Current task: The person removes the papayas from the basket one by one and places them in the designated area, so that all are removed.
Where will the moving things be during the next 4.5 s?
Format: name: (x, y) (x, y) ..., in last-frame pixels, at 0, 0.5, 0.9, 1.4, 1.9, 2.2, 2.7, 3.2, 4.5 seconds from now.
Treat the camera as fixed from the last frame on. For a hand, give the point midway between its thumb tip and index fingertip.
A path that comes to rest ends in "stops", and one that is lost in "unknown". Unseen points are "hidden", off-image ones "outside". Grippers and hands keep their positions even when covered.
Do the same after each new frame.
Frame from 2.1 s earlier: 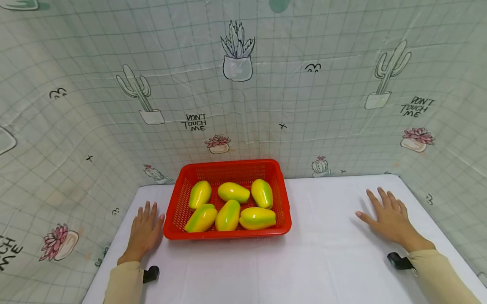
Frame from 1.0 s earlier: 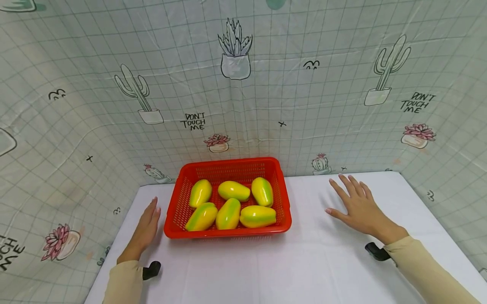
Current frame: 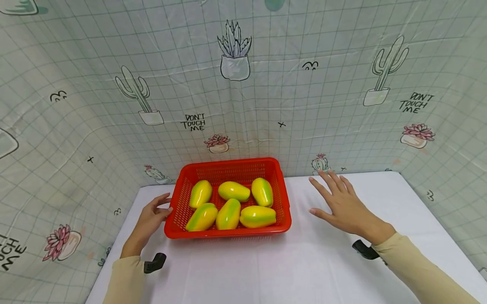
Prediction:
right hand: (311, 194) (301, 193) (290, 194) (277, 196) (268, 203) (263, 206) (256, 209) (253, 214) (256, 213)

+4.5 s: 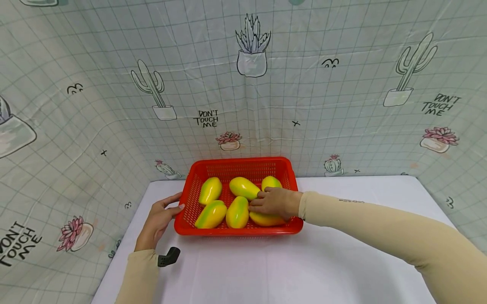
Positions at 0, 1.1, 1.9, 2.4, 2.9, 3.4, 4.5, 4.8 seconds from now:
yellow-green papaya: (266, 217) (266, 218) (271, 199) (291, 193) (315, 185) (328, 186) (335, 192) (332, 193)
right hand: (266, 213) (266, 214) (270, 199) (290, 197) (314, 186) (326, 187) (331, 191) (329, 193)

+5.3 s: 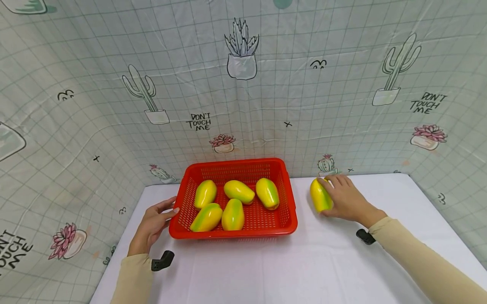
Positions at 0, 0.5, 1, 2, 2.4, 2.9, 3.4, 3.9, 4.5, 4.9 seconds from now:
right hand: (320, 195) (320, 197) (319, 196) (317, 193) (312, 185) (297, 180) (282, 183) (270, 185) (260, 189) (257, 188)

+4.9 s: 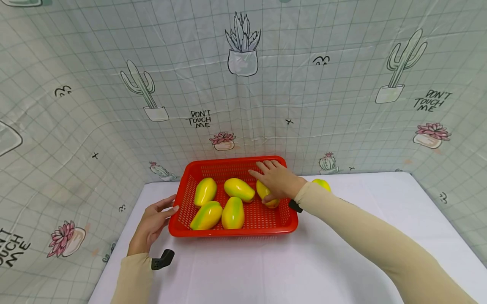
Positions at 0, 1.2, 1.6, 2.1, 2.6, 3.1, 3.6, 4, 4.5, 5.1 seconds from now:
yellow-green papaya: (267, 193) (265, 193) (264, 192) (268, 180) (280, 176) (303, 182) (330, 188) (347, 193) (352, 198) (349, 198)
right hand: (258, 186) (265, 193) (264, 192) (265, 182) (279, 179) (301, 184) (327, 192) (344, 197) stops

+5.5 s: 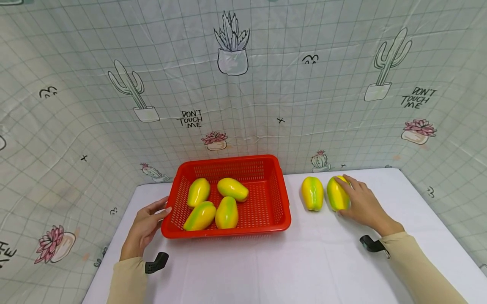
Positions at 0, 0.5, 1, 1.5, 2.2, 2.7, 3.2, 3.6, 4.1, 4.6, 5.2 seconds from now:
right hand: (336, 194) (336, 194) (335, 193) (335, 193) (330, 186) (319, 183) (301, 180) (284, 179) (262, 183) (247, 188) (237, 196)

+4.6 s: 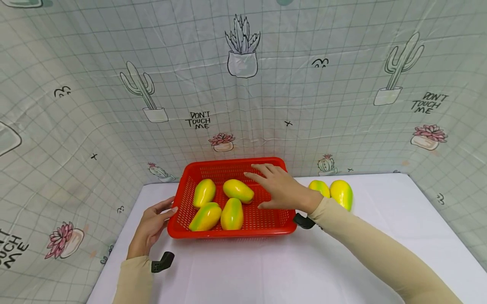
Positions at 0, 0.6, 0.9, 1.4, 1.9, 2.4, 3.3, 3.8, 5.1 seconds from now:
yellow-green papaya: (232, 215) (232, 215) (232, 215) (232, 215) (232, 215) (231, 217) (236, 217) (241, 211) (282, 186)
right hand: (253, 190) (243, 198) (239, 201) (233, 208) (230, 213) (230, 216) (236, 217) (241, 212) (280, 191)

